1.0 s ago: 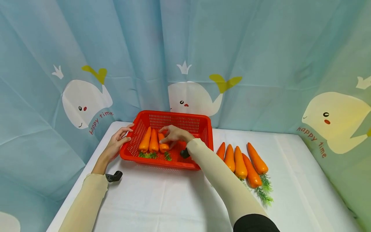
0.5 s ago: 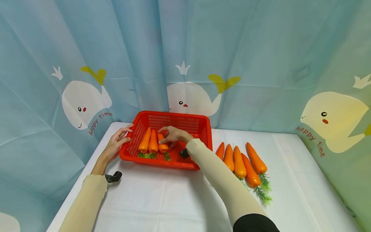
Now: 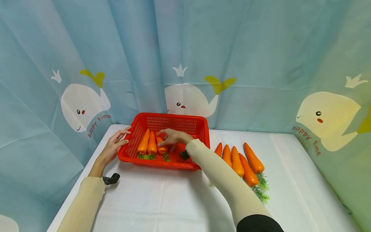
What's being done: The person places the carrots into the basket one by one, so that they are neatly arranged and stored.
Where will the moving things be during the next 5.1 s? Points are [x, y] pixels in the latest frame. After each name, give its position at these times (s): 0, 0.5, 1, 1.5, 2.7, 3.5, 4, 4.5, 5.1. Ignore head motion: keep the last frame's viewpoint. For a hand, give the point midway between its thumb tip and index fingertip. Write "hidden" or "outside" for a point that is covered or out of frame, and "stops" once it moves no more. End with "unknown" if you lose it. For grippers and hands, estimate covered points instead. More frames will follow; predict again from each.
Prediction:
right hand: [164, 141] [170, 135] [180, 127] [195, 122] [249, 126] [256, 129] [258, 136] [258, 148] [257, 154]

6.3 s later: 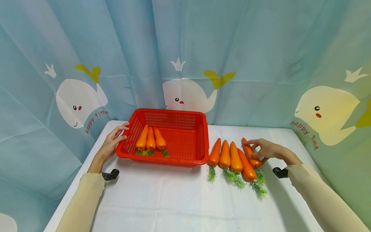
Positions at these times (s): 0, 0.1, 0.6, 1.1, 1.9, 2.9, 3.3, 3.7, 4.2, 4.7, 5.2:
orange toy carrot: [252, 154] [251, 154] [255, 148] [259, 138] [265, 125] [230, 115] [216, 114] [198, 117] [179, 125] [170, 134] [168, 137]
right hand: [254, 151] [254, 151] [257, 145] [262, 136] [271, 123] [234, 112] [219, 112] [201, 114] [182, 123] [173, 132] [172, 135]

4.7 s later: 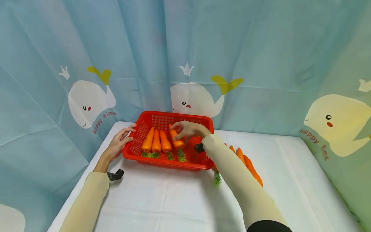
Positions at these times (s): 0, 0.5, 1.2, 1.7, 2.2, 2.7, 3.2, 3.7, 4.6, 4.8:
right hand: [179, 135] [177, 138] [177, 140] [177, 140] [182, 137] [188, 131] [204, 128] [231, 130] [267, 143] [266, 145]

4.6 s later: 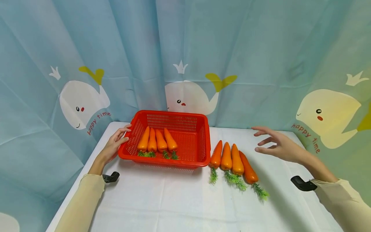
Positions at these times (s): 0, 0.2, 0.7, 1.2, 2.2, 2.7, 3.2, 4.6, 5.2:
orange toy carrot: [248, 169] [248, 169] [248, 169] [248, 169] [247, 169] [247, 168] [247, 168] [256, 155] [255, 152]
right hand: [261, 138] [260, 140] [254, 148] [251, 158] [250, 162] [250, 162] [250, 162] [261, 149] [261, 147]

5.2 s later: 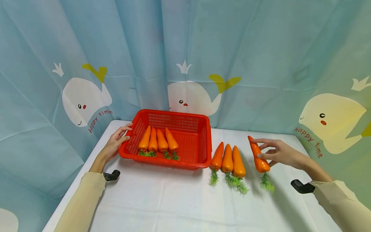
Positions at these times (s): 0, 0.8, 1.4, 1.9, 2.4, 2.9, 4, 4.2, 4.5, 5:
orange toy carrot: [259, 155] [254, 146] [238, 132] [218, 124] [196, 124] [184, 131] [181, 143] stops
right hand: [263, 150] [258, 140] [241, 126] [221, 118] [199, 118] [186, 126] [182, 138] stops

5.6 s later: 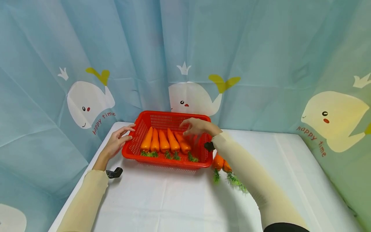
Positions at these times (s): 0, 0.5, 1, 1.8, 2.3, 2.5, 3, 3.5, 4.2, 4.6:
right hand: [189, 132] [200, 123] [219, 121] [255, 128] [261, 132] [260, 133] [254, 137] [248, 147] [243, 157] [243, 158]

